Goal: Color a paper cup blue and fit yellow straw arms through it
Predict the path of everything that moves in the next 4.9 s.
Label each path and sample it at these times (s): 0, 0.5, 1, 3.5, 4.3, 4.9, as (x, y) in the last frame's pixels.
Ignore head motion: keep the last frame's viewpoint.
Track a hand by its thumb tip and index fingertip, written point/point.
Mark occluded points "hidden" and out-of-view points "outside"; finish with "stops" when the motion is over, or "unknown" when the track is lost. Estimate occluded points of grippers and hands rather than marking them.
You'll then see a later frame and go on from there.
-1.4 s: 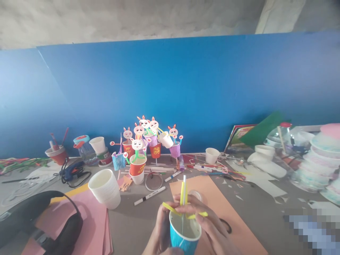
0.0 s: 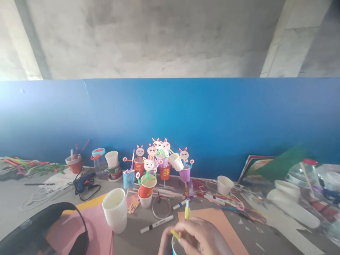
blue paper cup: hidden (178, 249) outside outside outside outside
yellow straw arms bundle: (187, 215) (190, 213) (190, 215) (186, 235) (186, 228) (177, 222)
right hand: (185, 241)/(176, 240) (185, 238)/(181, 247) (188, 243)/outside (210, 234)/(200, 238) outside/(186, 228) outside/(189, 231)

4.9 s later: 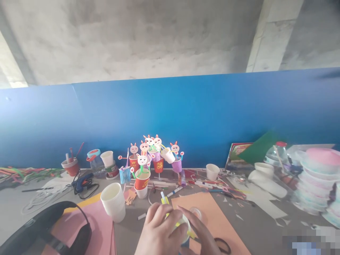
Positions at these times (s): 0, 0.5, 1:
left hand: (181, 222)/(185, 228) (184, 221)/(193, 225) (179, 217)/(179, 225)

